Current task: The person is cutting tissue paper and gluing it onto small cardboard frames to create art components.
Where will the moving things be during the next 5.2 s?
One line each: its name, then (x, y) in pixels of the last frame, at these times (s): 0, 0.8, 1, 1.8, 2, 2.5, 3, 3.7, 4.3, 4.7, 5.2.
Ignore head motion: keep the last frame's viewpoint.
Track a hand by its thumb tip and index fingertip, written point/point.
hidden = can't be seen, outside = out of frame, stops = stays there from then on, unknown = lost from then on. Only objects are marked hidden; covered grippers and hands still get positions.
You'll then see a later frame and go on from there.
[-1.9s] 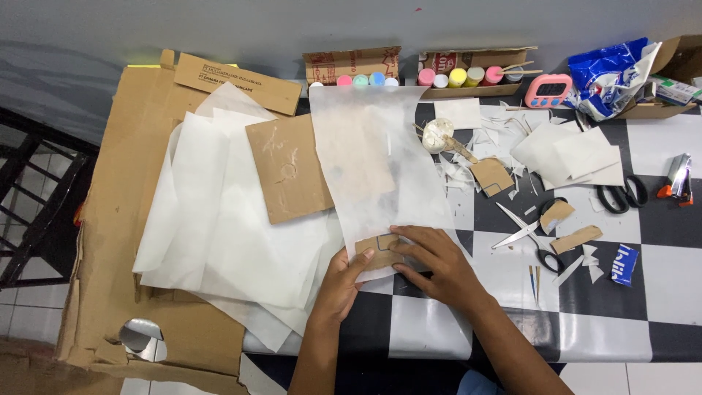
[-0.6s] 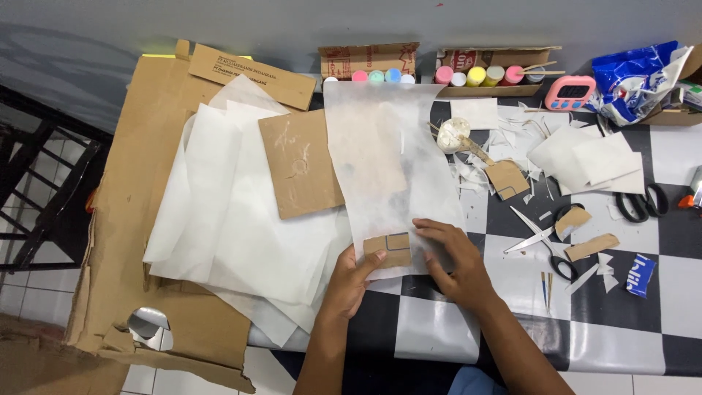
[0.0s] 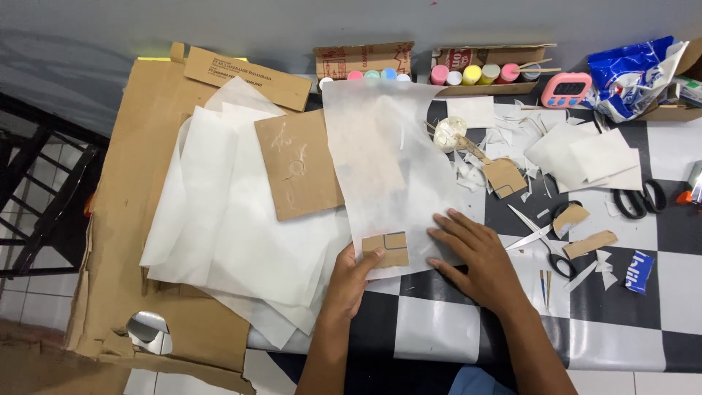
black-handled scissors: (544, 234) (544, 234) (544, 234) (544, 234) (544, 234) (543, 230) (537, 229) (535, 229) (533, 228) (530, 227) (541, 235)
curved cardboard scrap: (569, 219) (569, 219) (569, 219) (569, 219) (569, 219) (569, 219) (565, 231) (566, 237) (581, 213) stops
narrow cardboard strip: (590, 244) (590, 244) (590, 244) (590, 244) (590, 244) (590, 244) (577, 252) hidden hidden hidden hidden
right hand: (431, 261)/(428, 232) (447, 246)/(447, 235) (424, 263)/(420, 250) (516, 241)/(515, 231) (565, 265)/(561, 250) (566, 262)/(565, 250) (547, 262)/(553, 216) (573, 251)/(577, 247) (556, 258)/(567, 229) (531, 271)/(551, 228) (544, 266)/(547, 249)

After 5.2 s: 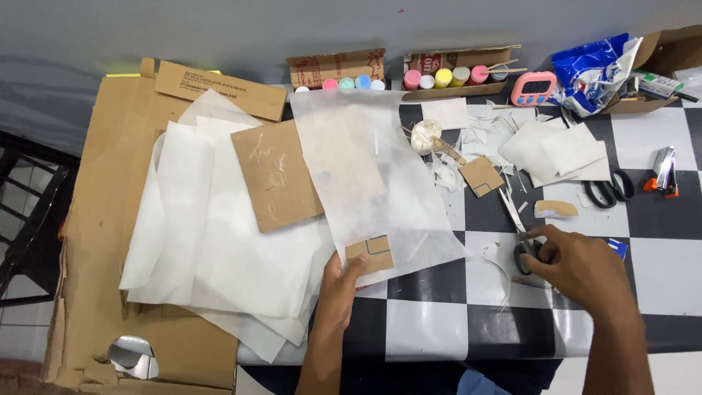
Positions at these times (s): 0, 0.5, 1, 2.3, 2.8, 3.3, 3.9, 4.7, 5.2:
black-handled scissors: (521, 230) (510, 269) (436, 306) (433, 298) (433, 297) (432, 290) (431, 288) stops
right hand: (526, 260)/(527, 244) (513, 315)/(485, 276) (434, 328)/(421, 320) (421, 315)/(418, 307) (420, 321)/(425, 311) (422, 317)/(420, 307) (420, 311)/(421, 301) (422, 311)/(419, 297) (419, 310)/(419, 296)

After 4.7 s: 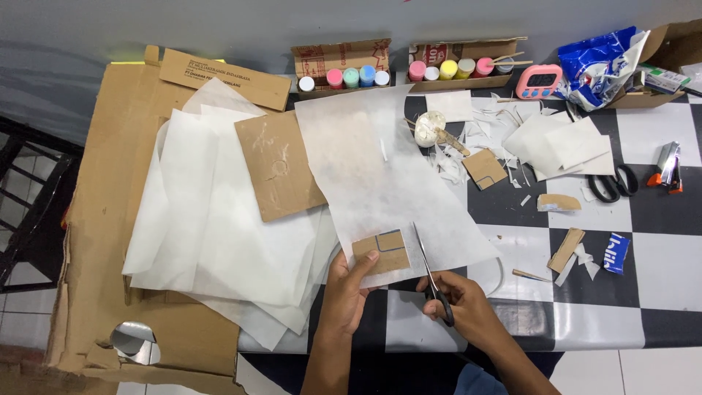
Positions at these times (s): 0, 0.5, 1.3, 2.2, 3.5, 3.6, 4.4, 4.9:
small cardboard rectangle with blue lines: (381, 252) (381, 251) (382, 255) (382, 256) (383, 255) (384, 255) (383, 255) (365, 255)
left hand: (376, 252)/(378, 234) (374, 252)/(373, 231) (377, 254)/(377, 233) (377, 255)/(377, 236) (378, 254)/(379, 236) (378, 254)/(380, 236) (377, 253)/(379, 234) (360, 255)/(356, 234)
right hand: (422, 305)/(419, 291) (419, 304)/(419, 291) (418, 300)/(420, 291) (419, 298)/(420, 289) (416, 298)/(422, 291) (417, 298)/(421, 290) (420, 296)/(419, 290) (421, 324)/(424, 307)

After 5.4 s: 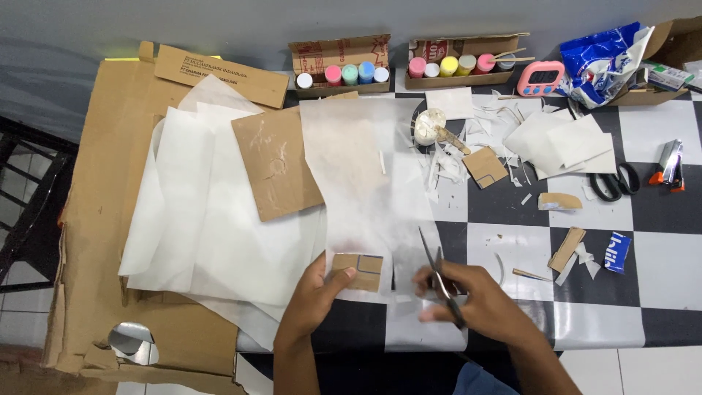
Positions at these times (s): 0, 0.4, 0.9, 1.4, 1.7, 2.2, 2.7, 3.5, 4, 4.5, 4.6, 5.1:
small cardboard rectangle with blue lines: (356, 272) (368, 273) (370, 260) (361, 250) (332, 251) (334, 248) (336, 244) (379, 235) (380, 235) (376, 234) (375, 235) (368, 234)
translucent tissue paper sheet: (375, 200) (377, 203) (374, 198) (378, 193) (367, 200) (347, 284) (428, 274) (473, 249) (471, 242) (468, 234) (468, 232) (460, 222)
black-handled scissors: (438, 278) (390, 253) (399, 228) (394, 225) (436, 206) (450, 211) (525, 223) (437, 318) (432, 302) (428, 296) stops
left hand: (352, 266)/(360, 253) (363, 267)/(365, 237) (339, 261)/(360, 238) (363, 252)/(367, 236) (328, 254)/(328, 232) (290, 274)/(293, 251) (335, 242)/(340, 228) (377, 229)/(385, 220) (379, 231)/(383, 218) (373, 230)/(379, 217) (372, 232)/(375, 220) (366, 234)/(370, 213)
right hand: (420, 321)/(417, 286) (371, 272)/(378, 244) (379, 255)/(385, 231) (371, 249)/(376, 224) (406, 232)/(413, 205) (413, 242)/(423, 200) (490, 239)/(503, 217) (437, 355)/(435, 346) (422, 325)/(417, 316) (425, 328)/(408, 308) (421, 327)/(405, 303) (412, 328)/(408, 305)

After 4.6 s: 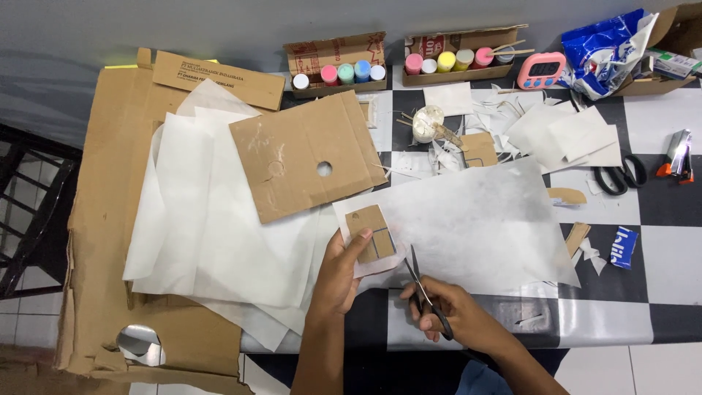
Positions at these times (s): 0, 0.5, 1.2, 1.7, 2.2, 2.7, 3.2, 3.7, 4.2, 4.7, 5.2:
translucent tissue paper sheet: (463, 228) (454, 217) (455, 215) (455, 215) (456, 214) (455, 214) (452, 212) (452, 209) (452, 204) stops
black-handled scissors: (423, 291) (421, 290) (424, 286) (425, 283) (425, 280) (426, 277) (422, 271) (419, 267) (418, 263) (415, 256) (412, 248)
right hand: (417, 323)/(403, 300) (409, 325)/(406, 301) (410, 323)/(412, 303) (413, 321)/(413, 301) (413, 320)/(413, 298) (412, 316)/(412, 295) (407, 308)/(408, 289) (405, 307)/(406, 287) (405, 303)/(404, 283) (401, 294)/(404, 278) (396, 285)/(424, 277)

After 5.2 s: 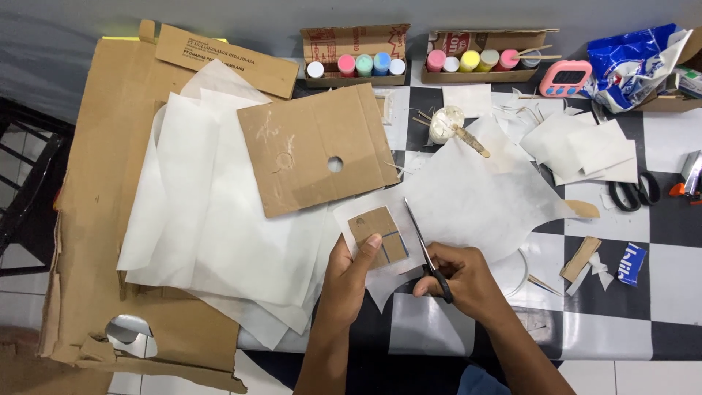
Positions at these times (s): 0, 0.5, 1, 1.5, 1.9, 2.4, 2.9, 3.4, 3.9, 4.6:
small cardboard rectangle with blue lines: (378, 237) (379, 239) (350, 222) (401, 235) (386, 164) (389, 136) (402, 170) (352, 126) (388, 138) (394, 141)
translucent tissue paper sheet: (466, 202) (471, 200) (500, 204) stops
black-handled scissors: (426, 251) (421, 242) (444, 217) (452, 199) (463, 138) (448, 151) (445, 150) (445, 146) (441, 144) (441, 139)
left hand: (375, 236)/(383, 219) (376, 239)/(385, 221) (343, 225)/(342, 208) (312, 226)/(376, 206) (386, 172)/(384, 172) (384, 145)/(382, 142) (401, 175)/(400, 168) (361, 126)/(358, 120) (398, 139)/(394, 138) (398, 134)/(401, 135)
right hand: (408, 289)/(436, 281) (403, 277)/(435, 270) (411, 259)/(419, 228) (419, 240)/(424, 202) (426, 177)/(434, 146) (402, 174)/(419, 149) (409, 176)/(418, 159) (401, 178)/(409, 144) (400, 169)/(414, 148) (396, 164)/(409, 151)

